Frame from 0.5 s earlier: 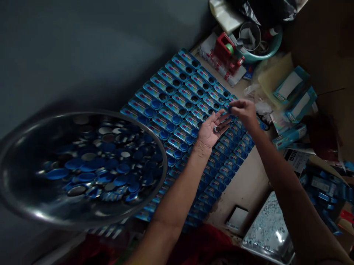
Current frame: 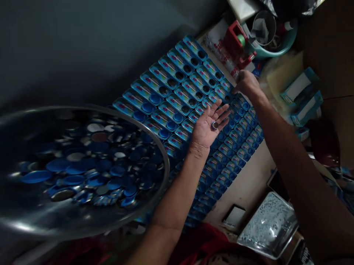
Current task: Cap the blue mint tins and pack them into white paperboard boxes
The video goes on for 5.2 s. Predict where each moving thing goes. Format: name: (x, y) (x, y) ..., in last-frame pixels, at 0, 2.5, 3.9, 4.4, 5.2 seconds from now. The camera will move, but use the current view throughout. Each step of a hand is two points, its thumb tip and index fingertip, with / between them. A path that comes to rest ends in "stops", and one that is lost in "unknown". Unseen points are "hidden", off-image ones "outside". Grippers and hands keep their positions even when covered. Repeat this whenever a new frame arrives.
left hand: (208, 104)/(220, 101) (213, 131)/(213, 141) (209, 136)/(208, 139) (203, 133)/(210, 132) (205, 137)/(207, 139)
right hand: (231, 80)/(237, 84) (206, 170)/(204, 173) (219, 145)/(206, 149) (216, 124)/(214, 121) (208, 132)/(206, 126)

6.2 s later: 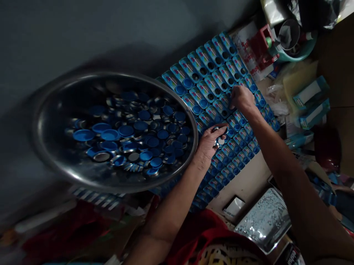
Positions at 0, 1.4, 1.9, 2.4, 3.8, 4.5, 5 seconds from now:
steel bowl of blue caps: (116, 132) (116, 132) (191, 156) (278, 143) (275, 134) stops
handful of blue metal caps: (220, 138) (213, 187) (171, 232) (205, 147) (215, 78) (219, 64) (215, 60)
left hand: (230, 127)/(227, 126) (218, 170)/(220, 171) (175, 215)/(179, 212) (205, 134)/(211, 134) (212, 64)/(219, 62) (215, 47)/(221, 46) (211, 44)/(216, 44)
right hand: (231, 103)/(232, 100) (219, 116)/(225, 108) (222, 173)/(222, 167) (280, 160)/(282, 164) (250, 72)/(248, 70) (234, 67)/(234, 66) (246, 74)/(242, 71)

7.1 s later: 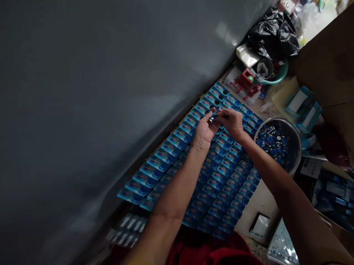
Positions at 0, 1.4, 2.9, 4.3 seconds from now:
handful of blue metal caps: (213, 119) (212, 122) (186, 129) (187, 122)
left hand: (212, 111)/(214, 107) (211, 114)/(211, 113) (184, 116)/(188, 117) (183, 119)/(191, 112)
right hand: (216, 118)/(216, 117) (214, 117)/(214, 117) (204, 116)/(202, 116) (209, 113)/(209, 106)

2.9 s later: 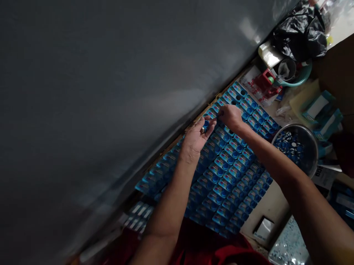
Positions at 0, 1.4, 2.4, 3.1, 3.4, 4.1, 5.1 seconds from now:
handful of blue metal caps: (204, 129) (205, 122) (222, 115) hidden hidden hidden hidden
left hand: (203, 116)/(207, 117) (201, 119)/(210, 112) (220, 106)/(228, 103) (218, 110)/(223, 109) (211, 102)/(220, 103) (208, 102)/(224, 109) (222, 119)/(219, 115)
right hand: (221, 116)/(218, 116) (225, 113)/(225, 106) (226, 116)/(223, 113) (234, 108)/(230, 107) (232, 106)/(231, 103) (213, 124)/(215, 121) (254, 112)/(254, 112)

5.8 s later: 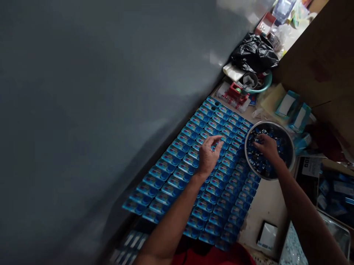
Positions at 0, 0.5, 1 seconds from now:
blue metal cap: hidden (241, 135) (199, 119)
left hand: (222, 142)/(222, 138) (242, 133)/(239, 130) (201, 117)/(199, 116)
right hand: (255, 142)/(255, 138) (235, 138)/(235, 134) (216, 106)/(214, 106)

